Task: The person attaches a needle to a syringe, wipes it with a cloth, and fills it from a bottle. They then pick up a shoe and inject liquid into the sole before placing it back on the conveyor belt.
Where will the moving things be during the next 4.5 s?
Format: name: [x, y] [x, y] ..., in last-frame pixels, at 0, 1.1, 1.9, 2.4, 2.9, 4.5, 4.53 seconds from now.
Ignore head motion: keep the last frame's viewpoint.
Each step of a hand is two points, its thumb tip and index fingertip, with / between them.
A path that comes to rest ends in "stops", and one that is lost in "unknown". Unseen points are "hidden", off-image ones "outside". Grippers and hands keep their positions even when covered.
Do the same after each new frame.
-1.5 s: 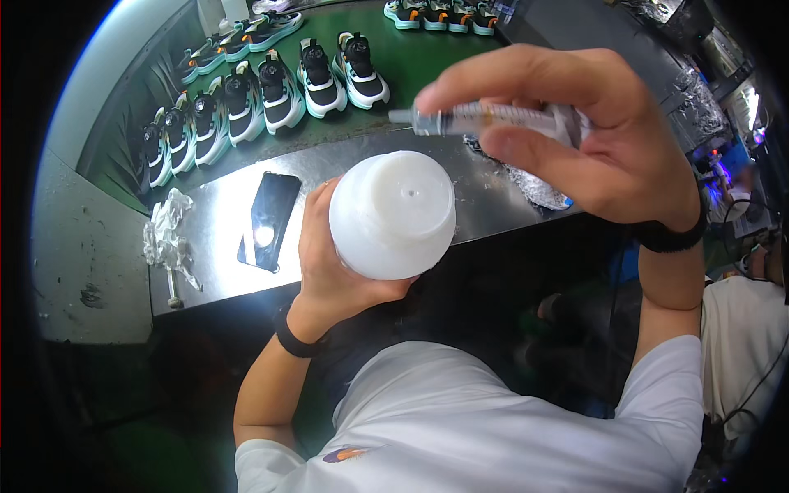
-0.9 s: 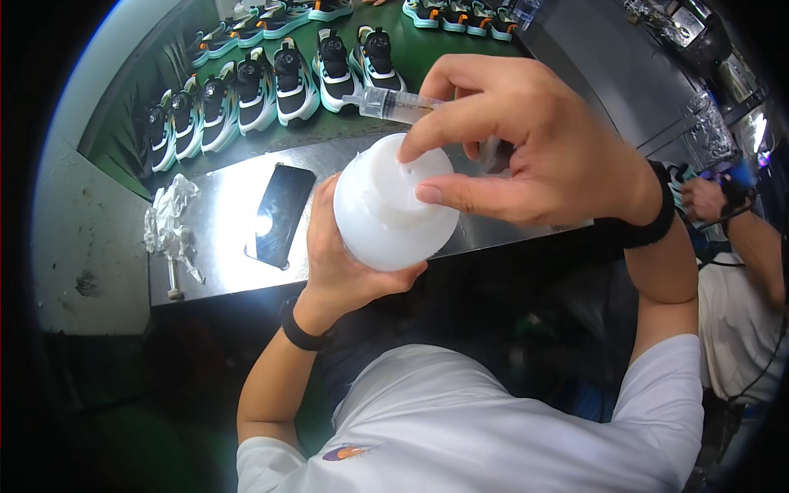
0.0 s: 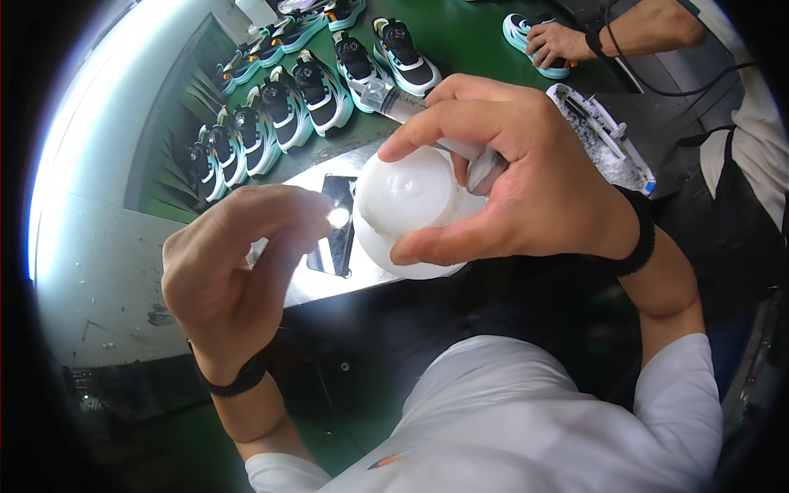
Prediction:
clear plastic syringe: [413, 112] [446, 103] [486, 111] [484, 112] [476, 96] stops
thin syringe needle: hidden [429, 162] [425, 142] [385, 142] [439, 174] [458, 136] [459, 136]
left hand: [303, 226]/[306, 191] [392, 171]/[420, 152] [382, 153]/[411, 127] [338, 150]/[370, 119] [398, 165]/[422, 156] [423, 145]/[444, 131] [422, 144]/[445, 130]
right hand: [417, 244]/[401, 155] [446, 223]/[432, 141] [453, 170]/[452, 143] [467, 161]/[452, 153] [480, 158]/[452, 143] [485, 204]/[462, 145] [483, 199]/[462, 145]

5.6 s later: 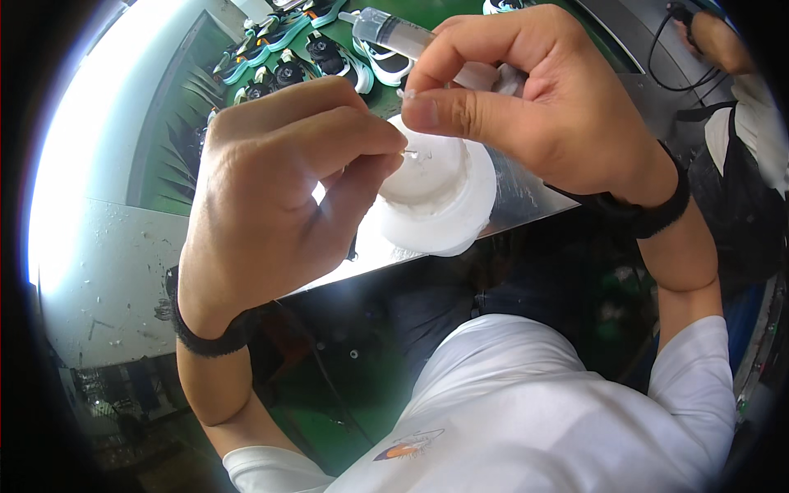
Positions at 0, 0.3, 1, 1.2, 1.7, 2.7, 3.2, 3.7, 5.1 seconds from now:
clear plastic syringe: [417, 44] [436, 55] [513, 57] [512, 60] [507, 59] [509, 64] [527, 74] [522, 73] [531, 53]
thin syringe needle: [408, 152] [384, 135] [467, 113] [462, 112] [462, 116] [472, 116] [465, 111] [467, 110] [509, 104]
left hand: [366, 150]/[387, 145] [341, 140]/[362, 124] [428, 117]/[448, 100] [420, 121]/[439, 103] [423, 124]/[442, 108] [428, 118]/[447, 107] [437, 114]/[455, 98] [431, 115]/[450, 101] [479, 110]/[488, 95]
right hand: [423, 122]/[418, 112] [431, 138]/[432, 115] [513, 150]/[487, 101] [511, 148]/[485, 99] [510, 152]/[480, 96] [517, 153]/[485, 103] [520, 133]/[493, 108] [510, 113]/[499, 103] [554, 156]/[530, 113]

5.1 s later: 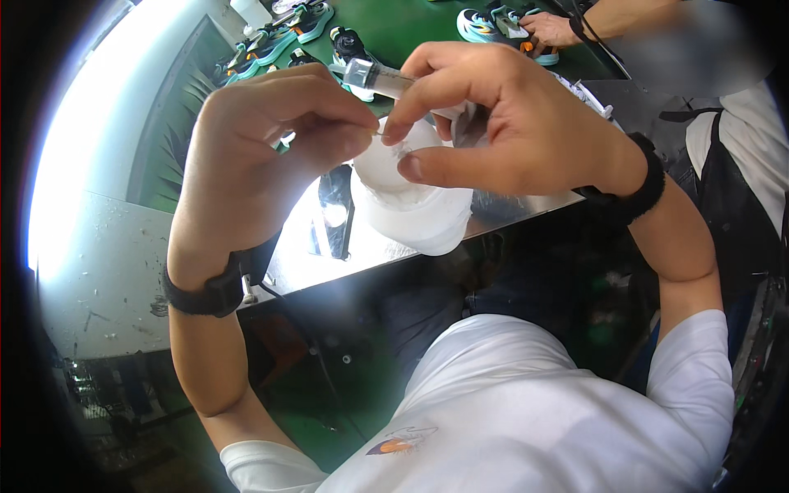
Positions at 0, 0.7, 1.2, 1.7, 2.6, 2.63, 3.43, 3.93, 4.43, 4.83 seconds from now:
clear plastic syringe: [397, 85] [397, 86] [398, 77] [470, 86] [434, 57] [429, 55] [424, 54] [443, 45] [450, 38] [448, 50]
thin syringe needle: [378, 133] [425, 199] [452, 203] [409, 146] [413, 108] [407, 106] [423, 103] [436, 109] hidden hidden
small white clump of dried glue: hidden hidden hidden hidden hidden hidden [439, 95] [450, 90] [434, 100] [425, 109]
left hand: [352, 143]/[358, 129] [387, 205]/[403, 188] [413, 214]/[435, 196] [380, 144]/[387, 131] [390, 120]/[401, 107] [383, 115]/[395, 102] [399, 102]/[402, 97] [411, 111]/[418, 102] stops
right hand: [415, 173]/[404, 137] [412, 136]/[418, 122] [421, 134]/[427, 120] [445, 212]/[444, 140] [453, 126]/[435, 98] [449, 120]/[434, 98] [443, 100]/[444, 94] [449, 99]/[448, 89] [450, 116]/[446, 87] [442, 127]/[443, 102]

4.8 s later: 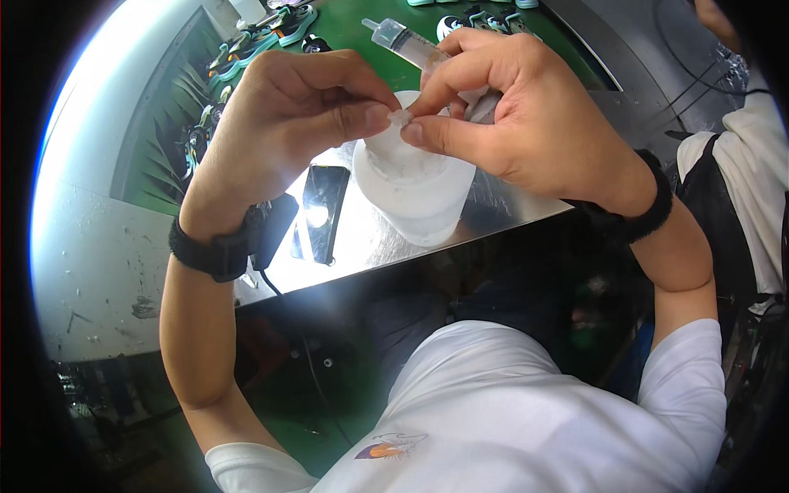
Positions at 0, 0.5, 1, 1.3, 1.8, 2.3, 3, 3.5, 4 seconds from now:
clear plastic syringe: [427, 57] [411, 46] [380, 43] outside [605, 87] [609, 113] [572, 72] [472, 87] [415, 126]
thin syringe needle: hidden hidden hidden [362, 60] [417, 88] [395, 74] hidden hidden hidden
small white clump of dried glue: [401, 118] [390, 110] [368, 96] [424, 41] hidden hidden hidden hidden hidden
left hand: [385, 122]/[392, 112] [373, 112]/[372, 108] [350, 102]/[357, 91] [333, 76]/[347, 54] [394, 87]/[410, 67] [373, 78]/[396, 59] [356, 266]/[357, 257] [342, 287]/[344, 278] [352, 279]/[349, 272]
right hand: [418, 138]/[420, 111] [405, 117]/[410, 102] [377, 122]/[376, 106] [454, 60]/[445, 62] [604, 111]/[605, 109] [610, 129]/[610, 130] [570, 83]/[555, 56] [486, 96]/[450, 85] [456, 104]/[441, 107]

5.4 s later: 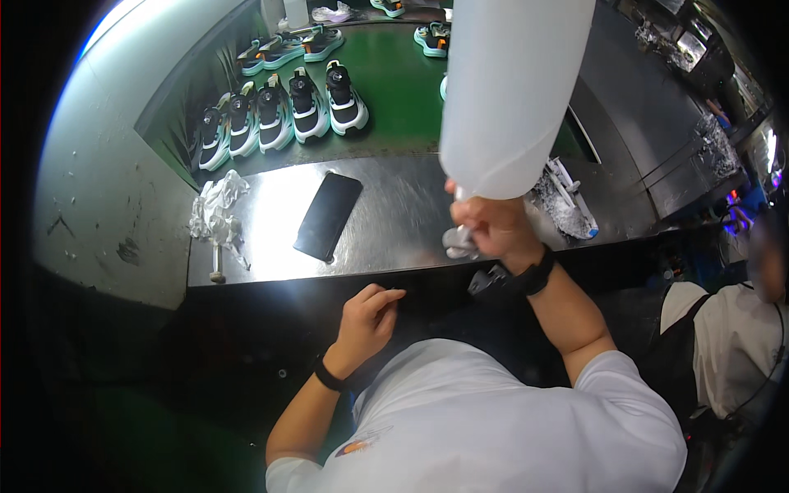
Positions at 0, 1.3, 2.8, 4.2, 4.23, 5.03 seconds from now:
clear plastic syringe: [462, 232] [437, 243] [417, 235] hidden hidden [419, 240]
white plastic bottle: [512, 86] [589, 101] [557, 46] [245, 181] [244, 181] [233, 153]
crumpled white cloth: [221, 212] [221, 212] [221, 212] [181, 266] [182, 267] [373, 224]
left hand: [392, 306]/[399, 292] [427, 280]/[419, 261] [389, 300]/[365, 267] [159, 276]/[169, 279] [159, 274]/[169, 277] [327, 204]/[344, 214]
right hand: [459, 214]/[458, 211] [467, 229]/[450, 180] [440, 187]/[430, 131] [195, 141]/[189, 141] [192, 142]/[185, 142] [398, 215]/[370, 142]

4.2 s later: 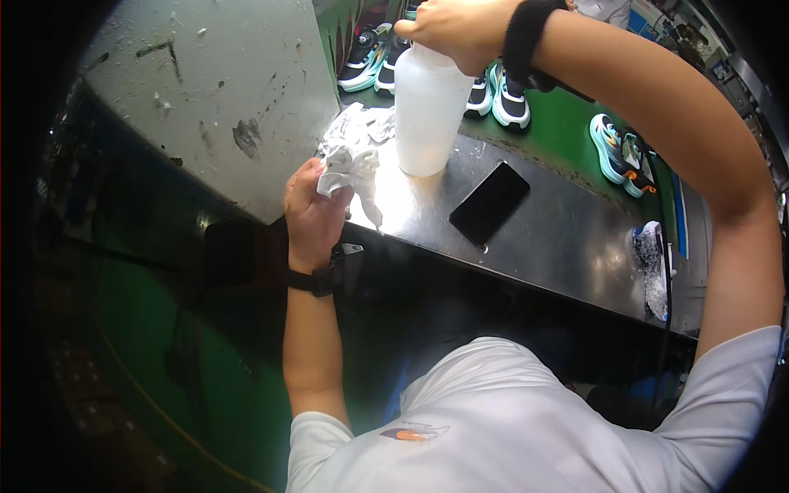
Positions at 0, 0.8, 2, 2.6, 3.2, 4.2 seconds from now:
clear plastic syringe: hidden [653, 268] hidden [675, 244] [666, 250] [658, 260]
white plastic bottle: [430, 108] [429, 77] stops
crumpled white cloth: [349, 170] [640, 241] [684, 221] [683, 243] [679, 233] [674, 255]
left hand: [313, 167]/[329, 177] [621, 209]/[627, 225] [663, 244]/[670, 236] [669, 225]/[666, 226] [670, 217]/[665, 216] [652, 256]/[657, 245]
right hand: [454, 43]/[433, 35] [655, 246]/[651, 177] [699, 233]/[685, 196] [675, 254]/[680, 235] [670, 259]/[662, 254] [657, 270]/[655, 253]

